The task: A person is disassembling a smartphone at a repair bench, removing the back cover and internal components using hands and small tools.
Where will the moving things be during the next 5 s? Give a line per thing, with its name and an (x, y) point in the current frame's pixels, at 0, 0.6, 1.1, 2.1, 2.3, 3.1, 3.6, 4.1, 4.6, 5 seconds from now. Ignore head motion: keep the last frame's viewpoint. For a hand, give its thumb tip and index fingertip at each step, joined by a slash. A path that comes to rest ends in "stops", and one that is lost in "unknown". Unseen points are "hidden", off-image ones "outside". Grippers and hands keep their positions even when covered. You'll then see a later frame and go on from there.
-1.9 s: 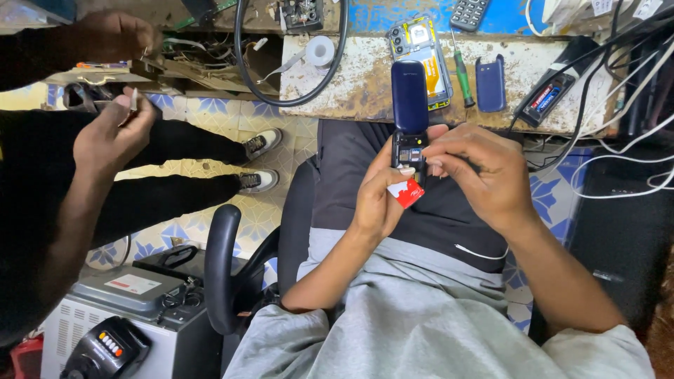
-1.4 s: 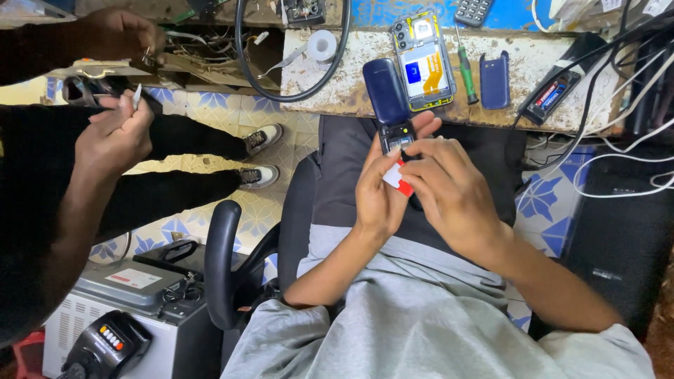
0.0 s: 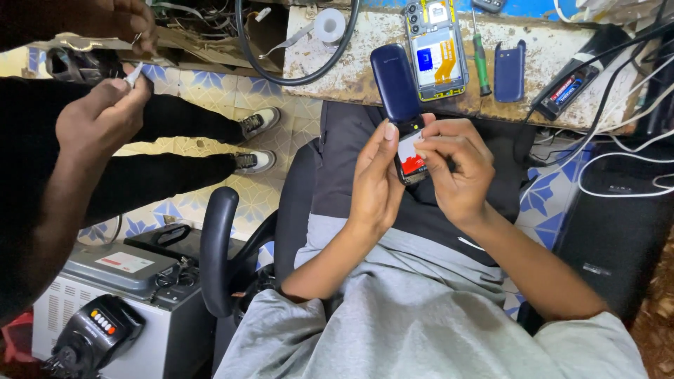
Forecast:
dark blue flip phone: (402, 113) (398, 108) (399, 106) (393, 107) (393, 109) (392, 108) (401, 108) (403, 108) (411, 110) (419, 114)
red and white phone battery: (412, 155) (400, 154) (396, 152) (398, 154) (399, 153) (397, 155) (400, 156) (400, 156) (406, 157) (413, 161)
left hand: (390, 127)/(406, 113) (385, 120)/(399, 108) (378, 130)/(396, 117) (422, 134)/(413, 117) (428, 136)/(412, 117) (426, 135)/(413, 116) (430, 138)/(418, 123) (434, 137)/(423, 126) (392, 134)/(421, 130) (406, 140)/(429, 138)
right hand: (416, 143)/(416, 137) (407, 149)/(402, 149) (416, 149)/(406, 149) (444, 127)/(436, 125) (438, 126)/(435, 118) (434, 132)/(435, 125) (438, 128)/(440, 125) (451, 132)/(450, 132) (430, 140)/(422, 131) (433, 142)/(425, 140)

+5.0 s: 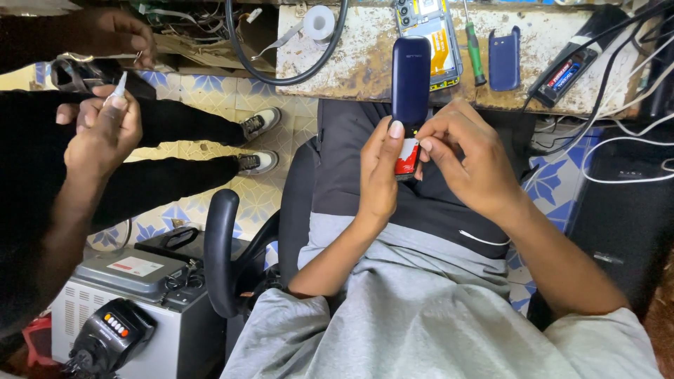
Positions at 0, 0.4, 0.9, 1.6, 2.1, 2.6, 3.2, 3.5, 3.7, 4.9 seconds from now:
dark blue flip phone: (410, 107) (401, 105) (402, 105) (416, 108) (422, 112) stops
red and white phone battery: (406, 156) (402, 153) (403, 154) (415, 159) (419, 165) stops
left hand: (398, 134)/(422, 132) (395, 130)/(415, 128) (391, 131)/(419, 130) (416, 134)/(427, 134) (419, 138)/(431, 132) stops
right hand: (425, 135)/(417, 134) (424, 139)/(414, 139) (420, 139)/(412, 132) (429, 137)/(420, 134) (433, 141)/(426, 135) (433, 150)/(430, 145) (444, 145)/(449, 142) (438, 140)/(431, 134) (439, 136)/(431, 135) (433, 147)/(433, 143)

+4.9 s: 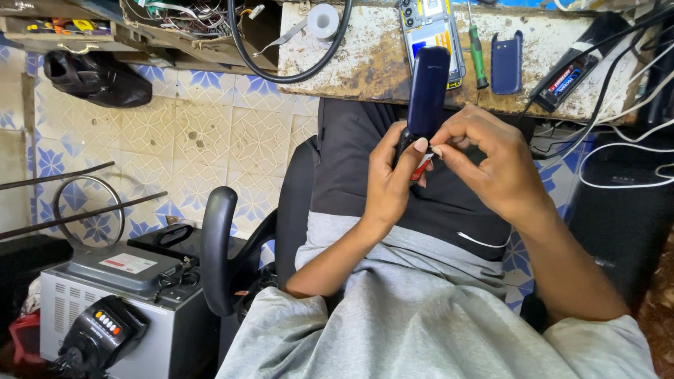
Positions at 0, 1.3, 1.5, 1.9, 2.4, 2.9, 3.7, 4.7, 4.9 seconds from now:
dark blue flip phone: (427, 113) (427, 115) (425, 115) (410, 113) (420, 112) (423, 112) (411, 114) (427, 114) (442, 119)
red and white phone battery: (422, 166) (421, 169) (420, 169) (409, 166) (415, 167) (416, 168) (403, 167) (424, 175) (436, 181)
left hand: (422, 140)/(428, 138) (422, 147)/(432, 134) (420, 145)/(431, 134) (408, 141)/(421, 134) (416, 145)/(427, 132) (417, 145)/(429, 135) (402, 149)/(427, 140) (421, 159)/(427, 130) (432, 163)/(439, 131)
right hand: (435, 147)/(435, 143) (433, 149)/(425, 145) (430, 149)/(423, 144) (422, 149)/(411, 143) (426, 153)/(421, 146) (427, 154)/(421, 148) (412, 159)/(416, 143) (444, 167)/(461, 116) (452, 166)/(451, 123)

